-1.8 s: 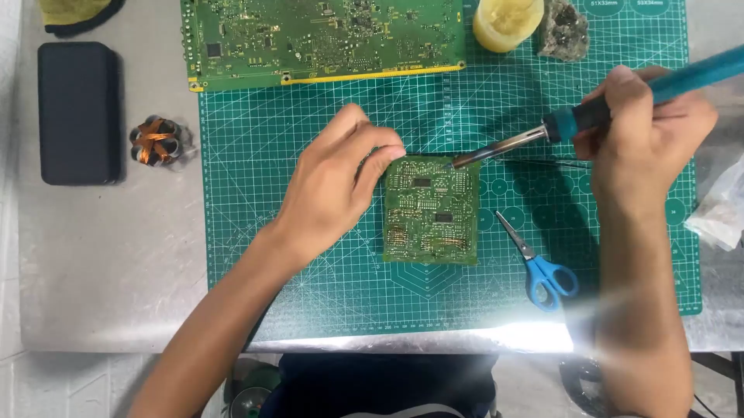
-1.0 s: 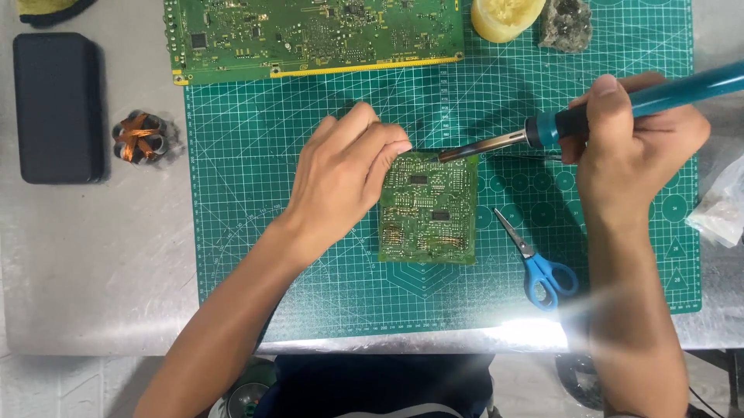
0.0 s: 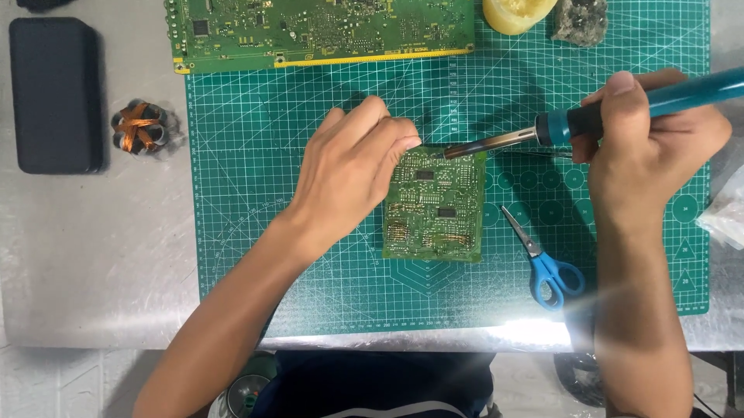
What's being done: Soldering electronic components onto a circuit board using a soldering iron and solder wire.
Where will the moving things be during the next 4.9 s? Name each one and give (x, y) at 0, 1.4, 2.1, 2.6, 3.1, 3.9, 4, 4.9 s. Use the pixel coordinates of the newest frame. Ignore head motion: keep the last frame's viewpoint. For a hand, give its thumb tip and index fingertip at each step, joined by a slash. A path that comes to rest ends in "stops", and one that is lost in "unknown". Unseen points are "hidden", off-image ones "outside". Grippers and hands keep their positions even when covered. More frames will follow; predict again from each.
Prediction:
teal soldering iron: (581, 121) (586, 120) (581, 123) (618, 110) (649, 104) (594, 175) (592, 176) (581, 173)
small green circuit board: (434, 204) (434, 204) (434, 204) (434, 204) (410, 203) (391, 201) stops
silver solder wire: (425, 144) (428, 146) (431, 156) hidden hidden (424, 207) (425, 205) (431, 202)
left hand: (407, 134)/(408, 138) (413, 140)/(413, 140) (419, 154)/(415, 159) (404, 224)/(423, 247) (416, 271)/(412, 268) (410, 213)/(409, 204) (410, 212)/(410, 201) (421, 208)/(421, 203)
right hand: (618, 73)/(587, 108) (627, 75)/(601, 107) (619, 78)/(591, 111) (676, 63)/(646, 93) (707, 58)/(666, 98) (638, 129)/(622, 158) (639, 131)/(623, 153) (623, 130)/(608, 158)

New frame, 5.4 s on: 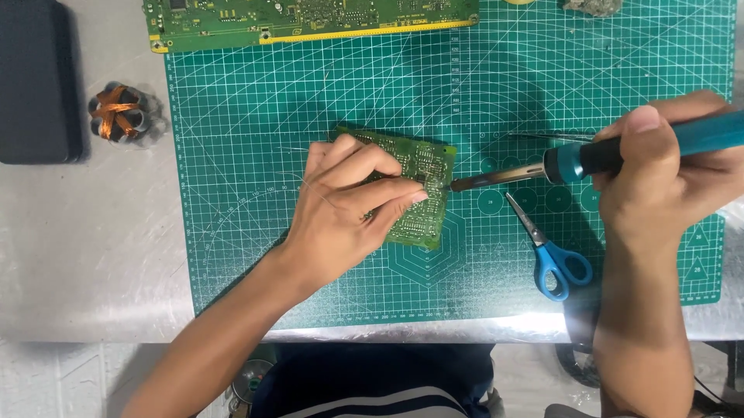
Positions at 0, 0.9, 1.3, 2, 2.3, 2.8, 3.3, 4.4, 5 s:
teal soldering iron: (593, 157) (594, 158) (595, 158) (643, 142) (631, 148) (606, 158) (600, 157) stops
silver solder wire: (431, 190) (433, 190) (433, 190) (409, 181) (417, 191) (421, 194) (423, 193) (432, 191) hidden
left hand: (422, 198)/(422, 193) (421, 195)/(424, 192) (421, 198)/(424, 189) (372, 187)/(388, 173) (395, 195)/(394, 194) (389, 186)/(397, 201) (396, 181)/(395, 207) (404, 184)/(401, 209) (402, 181)/(405, 206)
right hand: (639, 108)/(619, 139) (647, 106)/(626, 139) (647, 105)/(628, 140) (718, 96)/(655, 128) (694, 99)/(650, 129) (665, 100)/(632, 133) (650, 102)/(632, 133) (655, 106)/(630, 135) (653, 105)/(626, 134)

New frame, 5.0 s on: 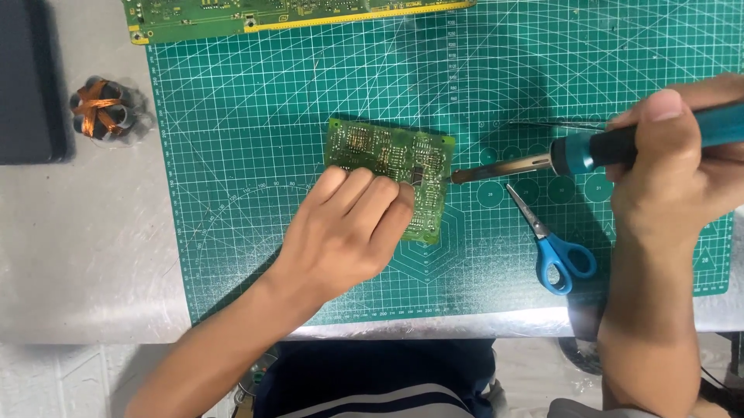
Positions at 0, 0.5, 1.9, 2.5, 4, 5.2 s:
teal soldering iron: (602, 149) (599, 150) outside outside (610, 151) (608, 155)
left hand: (393, 176)/(397, 202) (395, 178)/(397, 206) (385, 187)/(385, 192) (384, 188)/(383, 193) (388, 170)/(399, 191) (397, 166)/(393, 200)
right hand: (660, 90)/(630, 122) (657, 92)/(627, 124) outside outside (660, 103)/(631, 125) (661, 118)/(626, 125)

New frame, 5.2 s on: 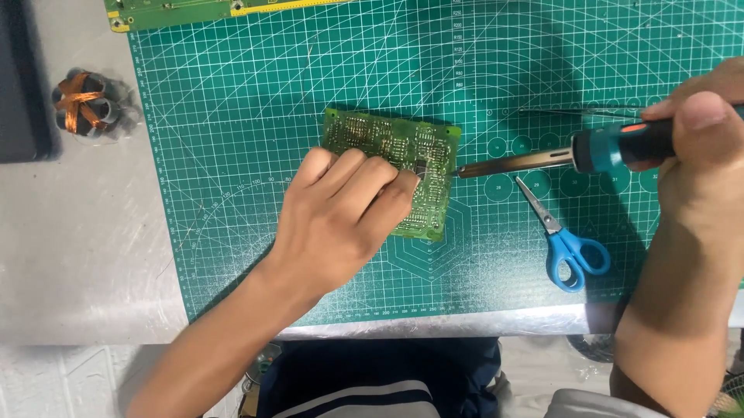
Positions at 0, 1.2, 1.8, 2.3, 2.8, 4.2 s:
teal soldering iron: (628, 144) (622, 145) (621, 147) (623, 151) (626, 164) (624, 180)
left hand: (397, 161)/(393, 199) (400, 159)/(394, 201) (402, 162)/(394, 201) (402, 162)/(400, 198) (392, 162)/(396, 176) (380, 184)/(380, 182)
right hand: (692, 103)/(649, 111) (682, 104)/(644, 108) (694, 105)/(646, 116) (694, 123)/(653, 113) (698, 141)/(660, 136) (641, 196)/(648, 169)

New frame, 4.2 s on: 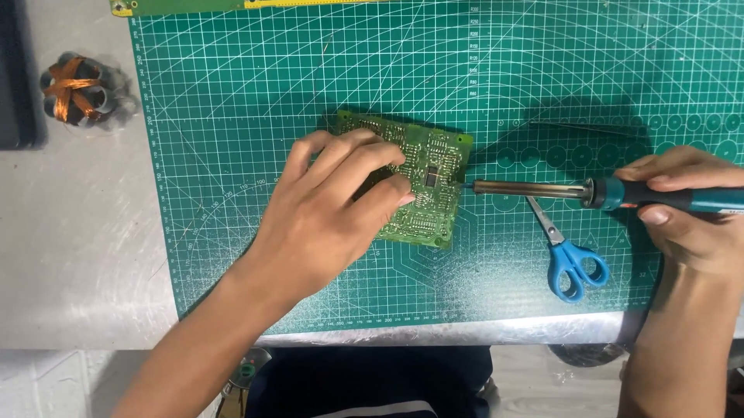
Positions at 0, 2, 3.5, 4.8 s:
teal soldering iron: (628, 194) hidden (690, 133) (632, 150)
left hand: (397, 189)/(399, 188) (283, 89)/(292, 127) (381, 200)/(396, 190) (405, 174)/(412, 195)

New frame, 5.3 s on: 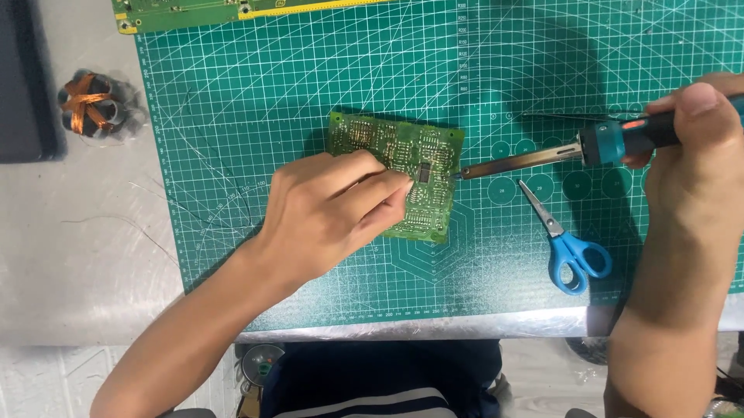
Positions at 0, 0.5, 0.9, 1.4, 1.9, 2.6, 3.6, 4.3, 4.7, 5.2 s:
right hand: (689, 93)/(661, 112) (696, 95)/(660, 111) (696, 95)/(665, 115) (704, 100)/(667, 115) (705, 106)/(668, 122) (700, 110)/(666, 119) (707, 112)/(667, 121) (698, 115)/(666, 117) (702, 115)/(670, 116) (708, 114)/(675, 116)

